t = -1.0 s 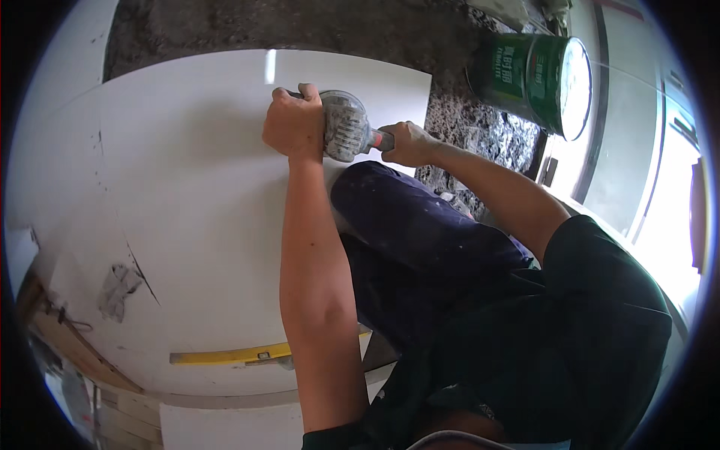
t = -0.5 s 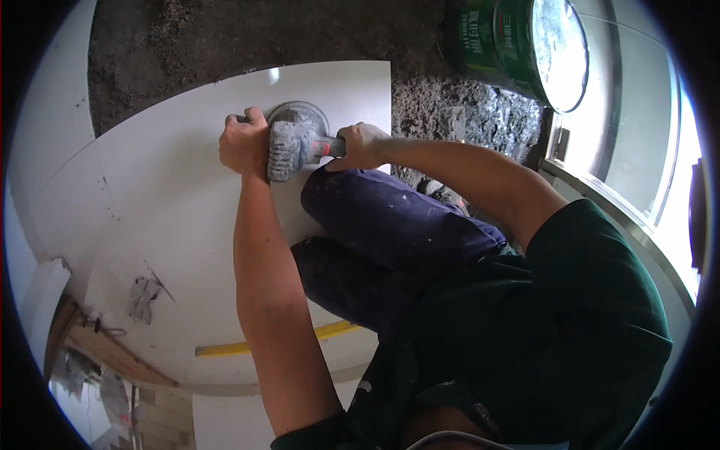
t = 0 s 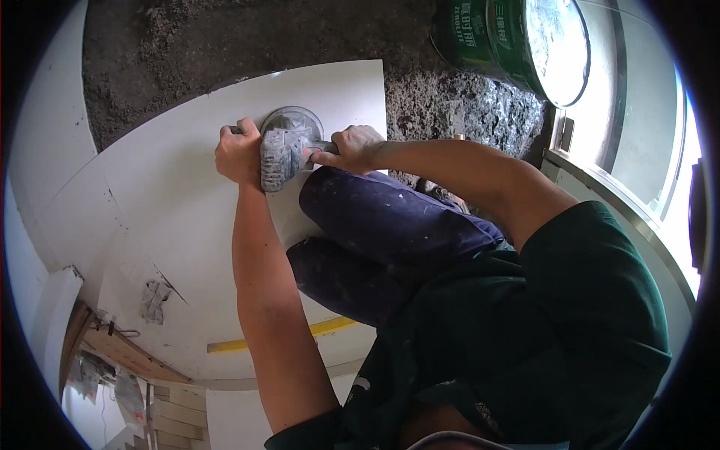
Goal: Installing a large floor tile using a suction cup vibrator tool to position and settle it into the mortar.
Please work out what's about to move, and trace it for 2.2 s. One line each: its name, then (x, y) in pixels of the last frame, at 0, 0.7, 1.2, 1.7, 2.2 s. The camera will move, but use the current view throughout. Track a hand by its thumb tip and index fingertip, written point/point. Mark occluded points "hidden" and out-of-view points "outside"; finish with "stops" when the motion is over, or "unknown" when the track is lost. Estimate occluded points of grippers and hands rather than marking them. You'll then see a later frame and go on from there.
gray suction cup tile vibrator: (286, 150) (304, 135) (278, 132) (161, 187) (161, 187)
left hand: (242, 122)/(238, 135) (258, 111)/(253, 123) (228, 116)/(229, 127) (126, 186)/(136, 191) (128, 185)/(138, 192)
right hand: (311, 161)/(349, 156) (334, 160)/(353, 145) (322, 153)/(326, 139) (195, 191)/(208, 172) (174, 193)/(211, 168)

